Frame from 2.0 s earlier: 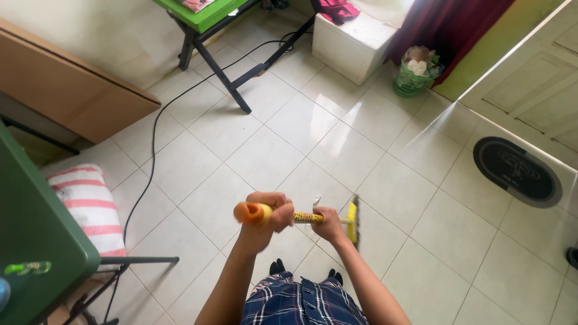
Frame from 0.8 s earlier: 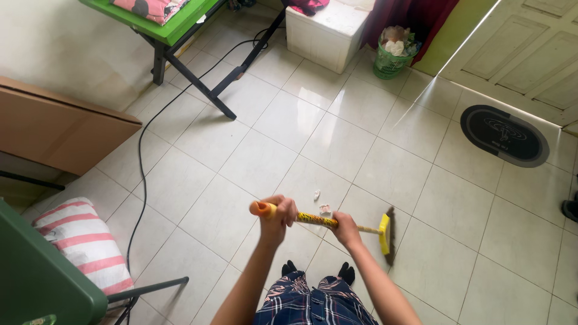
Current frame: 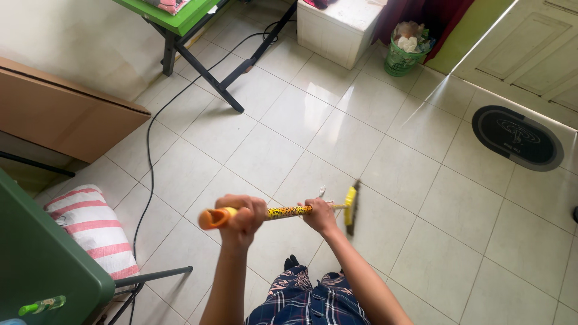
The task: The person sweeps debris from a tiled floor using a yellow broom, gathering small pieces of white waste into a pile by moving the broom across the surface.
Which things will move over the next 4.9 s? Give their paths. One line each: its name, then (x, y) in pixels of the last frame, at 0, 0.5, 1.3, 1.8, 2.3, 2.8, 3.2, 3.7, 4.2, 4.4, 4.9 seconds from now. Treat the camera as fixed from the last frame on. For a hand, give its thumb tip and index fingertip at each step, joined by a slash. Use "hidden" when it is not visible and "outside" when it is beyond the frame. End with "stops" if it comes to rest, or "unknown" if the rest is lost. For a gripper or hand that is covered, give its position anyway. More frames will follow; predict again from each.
yellow broom with leopard-print handle: (298, 210) (318, 226) (284, 206) (292, 215) (280, 198) (328, 189) (336, 178) (347, 161) (357, 163) (358, 158) (373, 155)
crumpled pink and white wrapper: (329, 206) (329, 206) (329, 206) (329, 206) (309, 177) (317, 176) stops
left hand: (246, 210)/(242, 225) (263, 201)/(259, 217) (213, 186)/(215, 202) (247, 194)/(240, 214) (250, 218)/(241, 230) (284, 168)/(286, 186) (332, 165)/(327, 179) (320, 144)/(321, 163) (368, 149)/(361, 163) (386, 155)/(376, 165) (369, 138)/(367, 152)
right hand: (300, 204)/(308, 212) (324, 229)/(330, 229) (292, 202)/(300, 211) (300, 218)/(300, 217) (280, 188)/(291, 194) (335, 193)/(335, 194) (330, 184)/(333, 184) (345, 168)/(345, 169) (345, 172)/(348, 172) (336, 165)/(342, 165) (367, 163)/(369, 163)

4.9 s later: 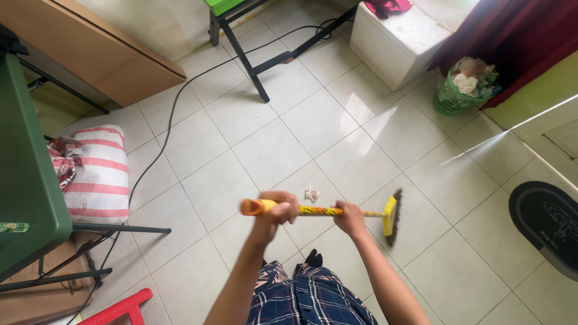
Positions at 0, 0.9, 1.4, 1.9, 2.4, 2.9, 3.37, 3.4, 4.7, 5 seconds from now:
yellow broom with leopard-print handle: (325, 211) (282, 214) (246, 202) (204, 180) (208, 188) (207, 158) (243, 161) (246, 164) (257, 135) (239, 107)
crumpled pink and white wrapper: (313, 194) (313, 194) (313, 194) (313, 194) (313, 194) (234, 140) (305, 163) stops
left hand: (286, 205)/(283, 218) (228, 215)/(222, 228) (189, 202)/(182, 205) (115, 156)/(114, 166) (137, 163)/(135, 168) (123, 167)/(119, 163) (177, 117)/(171, 128) (185, 118)/(178, 128) (214, 74)/(207, 83) (186, 57)/(183, 60)
right hand: (336, 211)/(338, 212) (297, 208)/(301, 211) (263, 198)/(268, 202) (239, 180)/(242, 188) (236, 191)/(239, 197) (237, 153)/(241, 161) (264, 174)/(267, 178) (266, 178)/(268, 180) (275, 163)/(275, 163) (263, 128)/(265, 138)

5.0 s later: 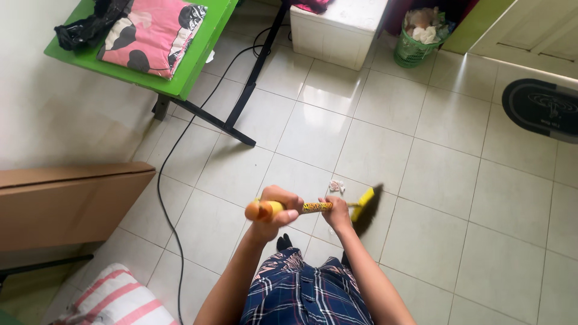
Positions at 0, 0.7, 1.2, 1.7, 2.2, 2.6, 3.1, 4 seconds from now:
yellow broom with leopard-print handle: (318, 207) (293, 215) (277, 199) (290, 183) (310, 170) (312, 136) (333, 148) (290, 121)
crumpled pink and white wrapper: (338, 187) (338, 187) (305, 184) (325, 167) stops
left hand: (292, 215)/(279, 216) (247, 185)/(236, 191) (229, 222)/(220, 214) (225, 163)/(219, 174) (286, 156)/(272, 160) (292, 132)/(280, 138) (305, 121)/(297, 134) (238, 71)/(230, 86)
right hand: (320, 199)/(328, 207) (306, 217)/(306, 220) (289, 186)/(295, 196) (306, 184)/(310, 188) (311, 173)/(318, 181) (309, 136)/(318, 145) (336, 158)/(338, 159) (302, 136)/(306, 143)

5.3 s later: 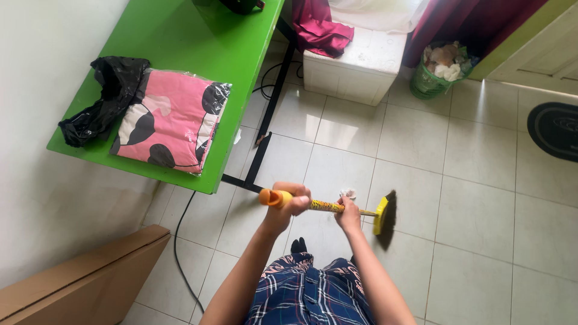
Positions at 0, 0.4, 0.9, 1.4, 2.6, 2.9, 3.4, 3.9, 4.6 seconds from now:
yellow broom with leopard-print handle: (331, 208) (322, 190) (354, 157) (406, 124) (432, 139) (381, 163) (396, 161) (370, 166) (421, 160)
left hand: (303, 199)/(293, 210) (313, 199)/(300, 205) (372, 126)/(364, 126) (415, 122)/(391, 77) (419, 145)/(405, 144) (365, 168)/(360, 163) (383, 169)/(376, 163) (353, 175)/(348, 166) (407, 167)/(400, 162)
right hand: (337, 204)/(339, 204) (317, 185)/(321, 185) (336, 167)/(341, 159) (395, 114)/(395, 97) (555, 103)/(542, 124) (452, 152)/(451, 164) (458, 151)/(460, 166) (422, 161)/(423, 173) (512, 143)/(514, 156)

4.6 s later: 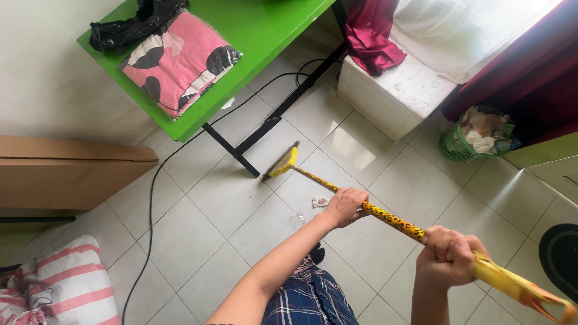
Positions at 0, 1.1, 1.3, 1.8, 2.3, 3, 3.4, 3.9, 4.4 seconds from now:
yellow broom with leopard-print handle: (375, 211) (291, 255) (287, 266) (273, 262) (320, 265) (431, 264) (410, 259) (451, 269) (399, 232)
left hand: (369, 212)/(363, 204) (299, 250)/(295, 242) (298, 258)/(293, 251) (277, 252)/(276, 250) (319, 250)/(314, 250) (417, 238)/(403, 244) (392, 241)/(382, 248) (436, 246)/(424, 249) (388, 228)/(377, 217)
right hand: (458, 241)/(453, 256) (329, 281)/(335, 301) (310, 302)/outside (307, 293)/(314, 310) (369, 290)/(377, 308) (554, 322)/outside (510, 272)/(524, 289) outside (479, 263)/(476, 278)

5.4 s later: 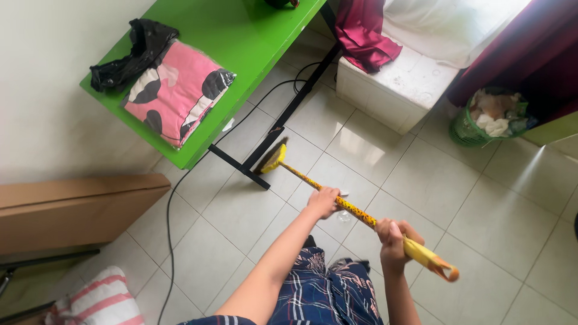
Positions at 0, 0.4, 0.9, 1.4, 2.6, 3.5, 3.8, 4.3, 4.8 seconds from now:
yellow broom with leopard-print handle: (348, 207) (383, 204) (405, 153) (343, 131) (293, 115) (322, 121) (330, 109) (327, 103) (323, 103)
left hand: (344, 208)/(339, 194) (377, 210)/(373, 198) (392, 159)/(390, 146) (333, 134)/(327, 128) (287, 127)/(288, 120) (316, 132)/(317, 124) (324, 119)/(325, 112) (322, 112)/(323, 105) (320, 115)/(317, 108)
right hand: (394, 225)/(394, 241) (459, 244)/(454, 255) (488, 207)/(482, 214) (400, 146)/(393, 154) (308, 111)/(304, 113) (346, 115)/(339, 119) (359, 107)/(351, 116) (347, 98)/(342, 107) (343, 89)/(342, 101)

